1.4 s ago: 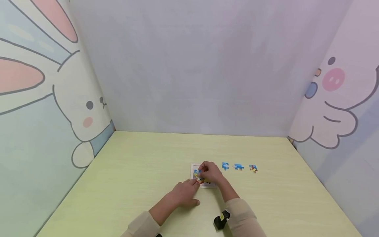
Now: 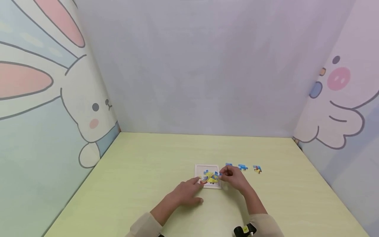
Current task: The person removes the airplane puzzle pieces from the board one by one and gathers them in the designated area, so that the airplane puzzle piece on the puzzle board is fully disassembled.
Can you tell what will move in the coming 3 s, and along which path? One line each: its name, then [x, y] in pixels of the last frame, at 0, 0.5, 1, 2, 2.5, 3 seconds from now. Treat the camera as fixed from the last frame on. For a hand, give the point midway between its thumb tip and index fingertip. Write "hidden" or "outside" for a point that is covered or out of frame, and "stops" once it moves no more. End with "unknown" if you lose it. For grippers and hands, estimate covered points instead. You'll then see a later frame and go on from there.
blue and yellow edge puzzle piece: [216, 176] [225, 174] [230, 173] [229, 177] stops
left hand: [204, 196] [210, 195] [211, 200] [210, 202] unknown
right hand: [221, 178] [228, 177] [234, 176] [234, 177] [233, 178] [234, 175]

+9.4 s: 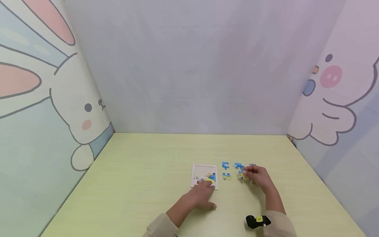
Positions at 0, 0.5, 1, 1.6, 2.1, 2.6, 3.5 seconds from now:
right hand: [246, 173] [245, 175] [245, 175] [245, 175] [236, 174] [226, 174] [214, 176]

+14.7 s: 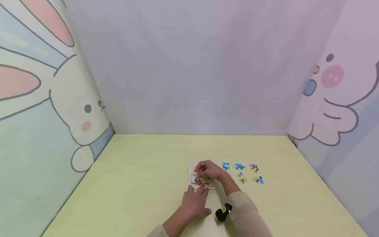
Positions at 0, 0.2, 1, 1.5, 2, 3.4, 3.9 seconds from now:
white and red corner puzzle piece: [196, 178] [197, 178] [210, 177] [219, 180] [227, 184] [230, 190] [229, 190]
right hand: [196, 176] [198, 176] [212, 176] [222, 179] [231, 183] [231, 188] [232, 186]

